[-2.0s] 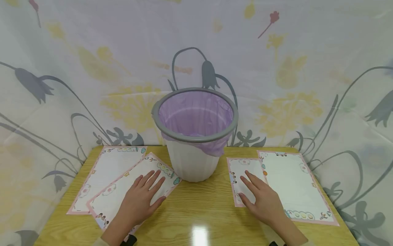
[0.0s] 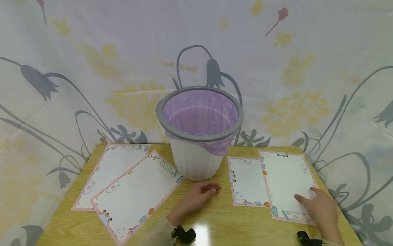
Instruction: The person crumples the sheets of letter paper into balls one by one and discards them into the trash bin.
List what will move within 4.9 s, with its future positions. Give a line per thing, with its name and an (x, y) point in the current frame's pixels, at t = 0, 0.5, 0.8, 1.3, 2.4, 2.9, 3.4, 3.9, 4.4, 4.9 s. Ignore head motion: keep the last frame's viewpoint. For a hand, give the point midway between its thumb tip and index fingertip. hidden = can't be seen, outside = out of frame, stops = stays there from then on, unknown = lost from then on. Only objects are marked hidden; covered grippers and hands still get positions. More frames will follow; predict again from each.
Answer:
pink-bordered letter paper sheet: (290, 186) (267, 182) (257, 181) (252, 179) (249, 163) (251, 165) (243, 165) (253, 170) (255, 170) (250, 172)
left hand: (219, 187) (235, 188) (234, 189) (236, 195) (239, 187) (234, 189) (235, 198) (238, 201) (231, 194) (225, 185)
right hand: (304, 192) (285, 192) (275, 193) (262, 196) (243, 185) (248, 177) (251, 169) (255, 166) (259, 168) (257, 172)

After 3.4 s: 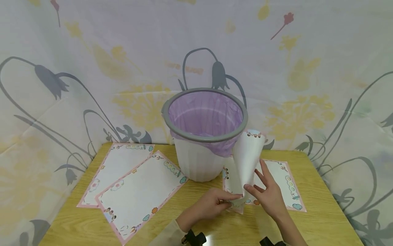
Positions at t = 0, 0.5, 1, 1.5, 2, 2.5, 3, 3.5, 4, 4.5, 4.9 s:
pink-bordered letter paper sheet: (247, 166) (257, 171) (259, 171) (253, 173) (243, 175) (239, 185) (235, 194) (233, 199) (235, 188) (232, 188) (229, 189)
left hand: (239, 199) (241, 203) (234, 195) (229, 186) (225, 183) (226, 183) (223, 182) (226, 183) (225, 184) (222, 183) (220, 183)
right hand: (254, 171) (259, 168) (263, 170) (261, 174) (252, 185) (248, 192) (242, 203) (242, 202) (244, 196) (242, 192) (239, 188)

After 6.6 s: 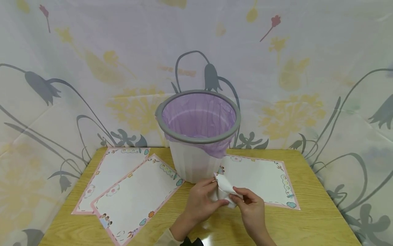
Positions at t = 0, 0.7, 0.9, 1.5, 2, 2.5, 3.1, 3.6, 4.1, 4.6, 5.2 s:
pink-bordered letter paper sheet: (225, 191) (225, 192) (227, 194) (226, 200) (224, 201) (221, 197) (223, 195) (225, 193) (224, 192) (227, 186) (228, 185)
right hand: (232, 192) (232, 193) (231, 196) (231, 204) (229, 207) (227, 206) (229, 204) (228, 200) (232, 195) (236, 189) (239, 189)

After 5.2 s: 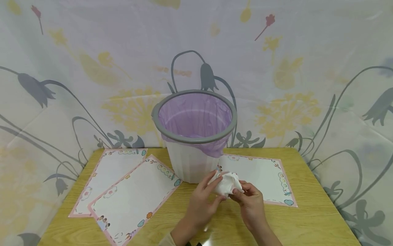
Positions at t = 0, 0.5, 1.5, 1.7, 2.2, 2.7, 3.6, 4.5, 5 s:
pink-bordered letter paper sheet: (226, 184) (224, 184) (227, 193) (229, 195) (223, 192) (223, 192) (220, 195) (220, 191) (224, 193)
left hand: (226, 187) (228, 189) (226, 197) (226, 198) (224, 189) (222, 191) (222, 194) (218, 185) (220, 187)
right hand: (236, 188) (237, 185) (228, 193) (227, 195) (228, 195) (229, 192) (226, 197) (229, 196) (229, 195)

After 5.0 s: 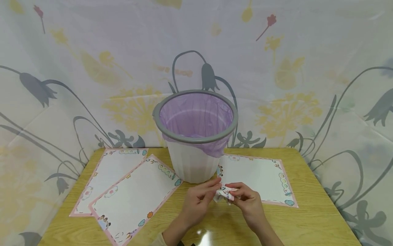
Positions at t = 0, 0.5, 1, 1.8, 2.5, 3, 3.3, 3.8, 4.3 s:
pink-bordered letter paper sheet: (225, 193) (224, 199) (223, 197) (219, 199) (221, 193) (221, 192) (220, 193) (220, 201) (223, 205)
left hand: (221, 187) (220, 202) (221, 198) (212, 195) (215, 191) (213, 188) (213, 193) (215, 198) (224, 201)
right hand: (230, 195) (231, 196) (229, 195) (224, 201) (229, 192) (229, 192) (227, 191) (224, 198) (225, 204)

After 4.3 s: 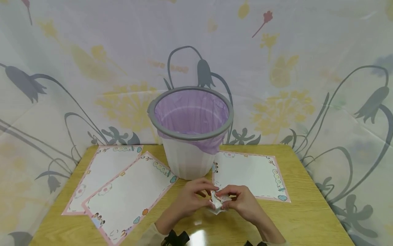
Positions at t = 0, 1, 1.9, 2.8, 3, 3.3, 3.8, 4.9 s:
pink-bordered letter paper sheet: (218, 202) (211, 197) (209, 206) (212, 205) (211, 206) (215, 200) (219, 187) (213, 192)
left hand: (219, 197) (211, 191) (210, 194) (212, 189) (213, 188) (210, 185) (214, 194) (210, 192)
right hand: (220, 200) (214, 196) (220, 199) (219, 199) (218, 200) (220, 196) (223, 186) (217, 194)

